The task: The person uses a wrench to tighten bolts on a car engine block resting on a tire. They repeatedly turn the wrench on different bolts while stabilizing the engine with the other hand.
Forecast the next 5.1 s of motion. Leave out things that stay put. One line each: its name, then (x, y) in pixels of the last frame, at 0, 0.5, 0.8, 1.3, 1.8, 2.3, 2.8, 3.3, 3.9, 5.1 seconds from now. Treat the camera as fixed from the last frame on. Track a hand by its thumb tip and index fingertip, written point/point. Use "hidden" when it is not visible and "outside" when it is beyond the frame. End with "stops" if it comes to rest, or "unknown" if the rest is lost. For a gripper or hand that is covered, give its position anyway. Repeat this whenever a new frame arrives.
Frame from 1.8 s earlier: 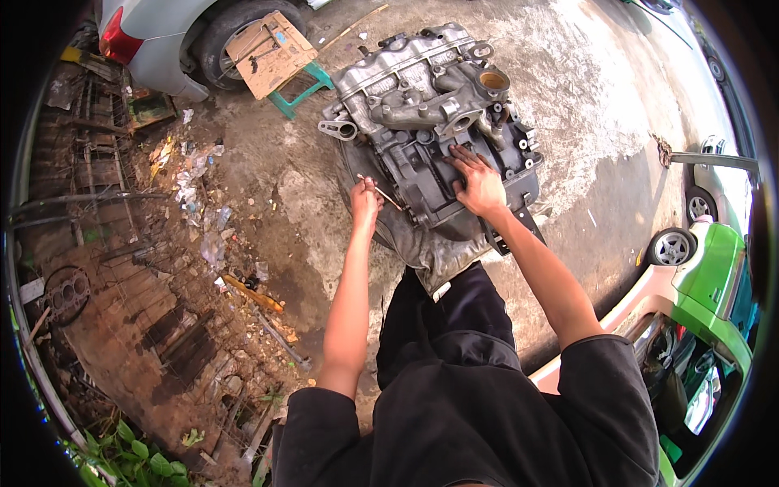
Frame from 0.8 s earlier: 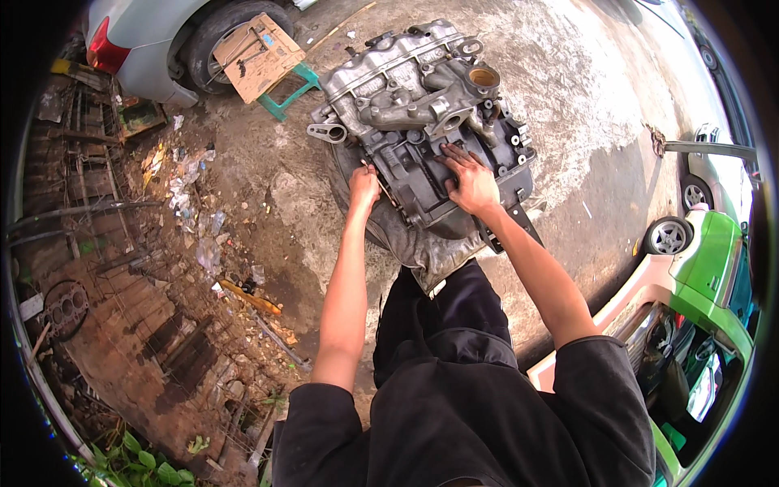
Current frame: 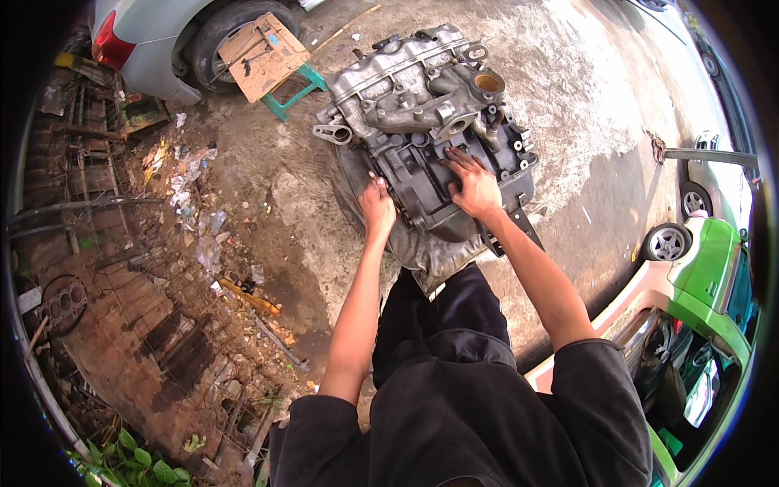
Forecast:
silver combination wrench: (385, 190) (390, 242) (371, 209) (382, 191) (383, 189) (383, 192) (400, 245) (371, 209) (380, 190) (386, 188)
left hand: (380, 176)/(381, 185) (387, 253)/(388, 248) (353, 195)/(364, 200) (372, 167)/(379, 180) (373, 166)/(382, 178) (375, 177)/(381, 185) (401, 254)/(404, 248) (352, 193)/(367, 201) (366, 166)/(375, 178) (376, 163)/(380, 177)

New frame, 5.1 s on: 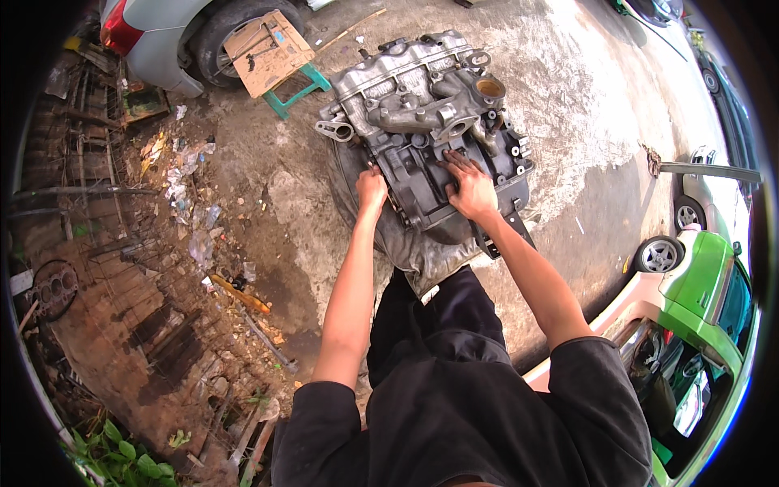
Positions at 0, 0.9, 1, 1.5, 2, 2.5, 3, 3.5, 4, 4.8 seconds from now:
silver combination wrench: (383, 189) (389, 253) (376, 247) (378, 192) (384, 189) (377, 201) (378, 200) (379, 194) stops
left hand: (374, 163)/(378, 178) (389, 255)/(392, 248) (374, 241)/(378, 241) (367, 172)/(374, 185) (379, 167)/(385, 181) (372, 192)/(378, 195) (371, 190)/(380, 193) (373, 183)/(371, 178) (377, 177)/(385, 178) (386, 177)/(386, 181)

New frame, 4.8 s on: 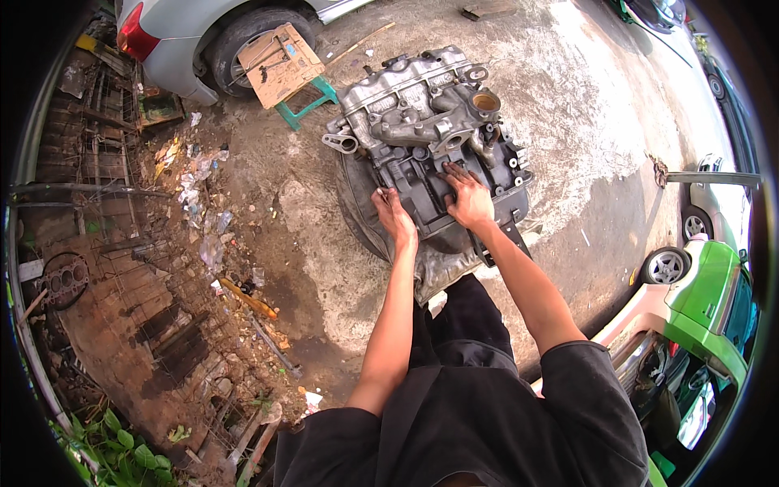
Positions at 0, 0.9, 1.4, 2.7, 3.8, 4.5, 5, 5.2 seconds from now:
silver combination wrench: (385, 198) (391, 207) (389, 213) (387, 207) (350, 294) (286, 293) (257, 236) (236, 198)
left hand: (389, 187)/(389, 192) (392, 194)/(392, 205) (375, 208)/(399, 214) (385, 199)/(390, 202) (332, 298)/(337, 297) (288, 309)/(284, 304) (257, 240)/(262, 237) (235, 202)/(240, 201)
right hand: (450, 197)/(441, 174) (448, 198)/(439, 175) (448, 199)/(438, 175) (446, 194)/(439, 173) (381, 283)/(369, 270) (283, 282)/(282, 268) (254, 228)/(254, 218) (242, 182)/(241, 178)

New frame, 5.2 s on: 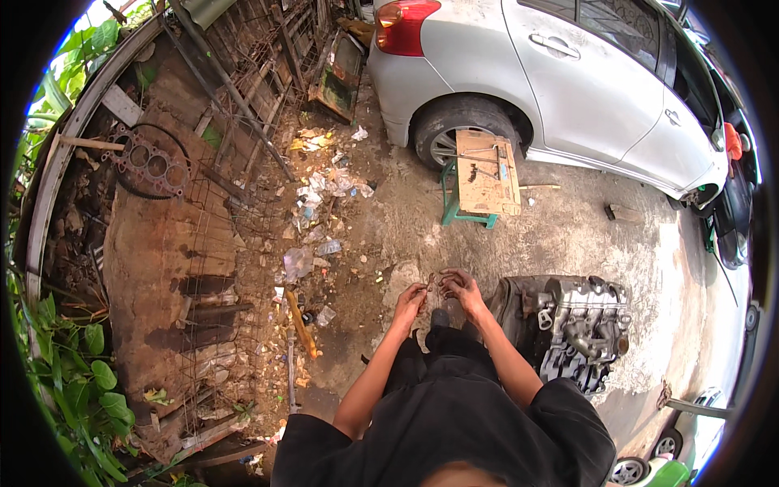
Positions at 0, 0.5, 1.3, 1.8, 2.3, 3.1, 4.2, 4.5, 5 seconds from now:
silver combination wrench: (427, 286) (423, 214) (465, 181) (469, 183) (468, 180) (446, 188) (403, 358) (400, 376) (418, 419)
small dark bolt: hidden hidden hidden (494, 187) (494, 187) (463, 192) (416, 359) (414, 378) (432, 423)
left hand: (425, 290)/(428, 290) (422, 211)/(425, 216) (464, 180)/(467, 183) (467, 181)/(470, 184) (465, 179)/(469, 181) (459, 191)/(459, 192) (418, 362)/(418, 359) (413, 382)/(414, 379) (427, 422)/(427, 427)
right hand: (445, 281)/(443, 273) (468, 215)/(462, 213) (494, 189)/(494, 187) (492, 188)/(491, 182) (493, 184)/(494, 182) (465, 198)/(467, 194) (451, 365)/(448, 359) (454, 393)/(450, 388) (470, 430)/(465, 426)

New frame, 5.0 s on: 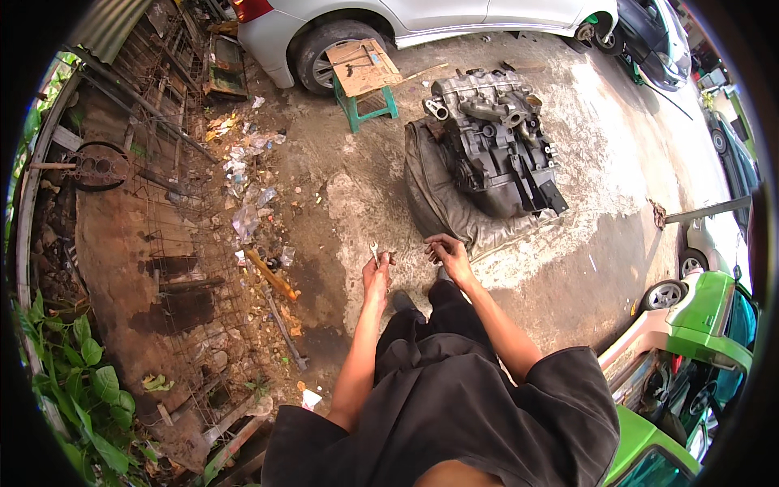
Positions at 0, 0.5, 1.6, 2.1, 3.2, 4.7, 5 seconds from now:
silver combination wrench: (375, 254) (416, 240) (439, 185) (440, 177) (445, 176) (436, 178) (445, 197)
small dark bolt: (392, 253) (431, 235) (454, 183) (454, 178) (456, 179) hidden hidden
left hand: (385, 252)/(391, 261) (432, 236)/(430, 235) (453, 181)/(451, 183) (452, 176)/(451, 178) (455, 180)/(454, 177) (441, 175)/(441, 176) (445, 185)/(444, 185)
right hand: (434, 242)/(427, 242) (480, 212)/(472, 213) (477, 177)/(470, 167) (478, 181)/(472, 171) (478, 179)/(472, 171) (477, 180)/(473, 172) (480, 186)/(473, 172)

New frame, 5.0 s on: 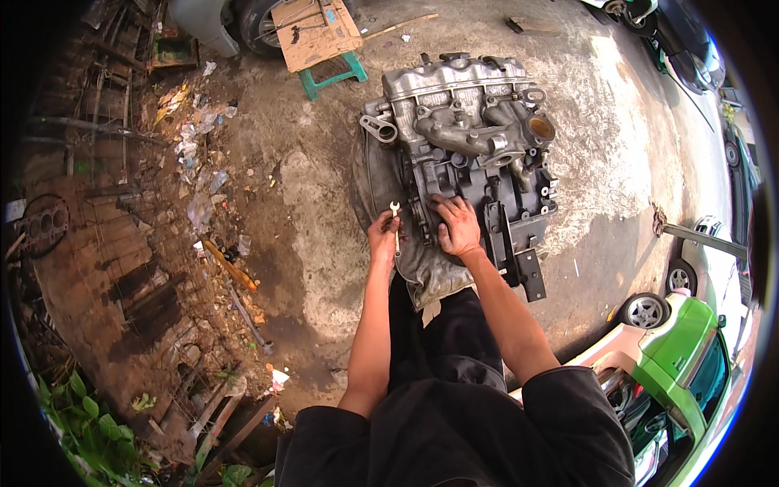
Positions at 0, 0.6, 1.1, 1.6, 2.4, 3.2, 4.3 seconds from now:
silver combination wrench: (396, 226) (403, 221) (404, 218) (407, 216) (404, 221) (403, 208) (386, 225)
left hand: (397, 213)/(397, 208) (407, 218)/(403, 204) (408, 216)/(412, 203) (410, 209)/(419, 206) (405, 206)/(408, 210) (403, 197)/(403, 199) (386, 228)/(383, 220)

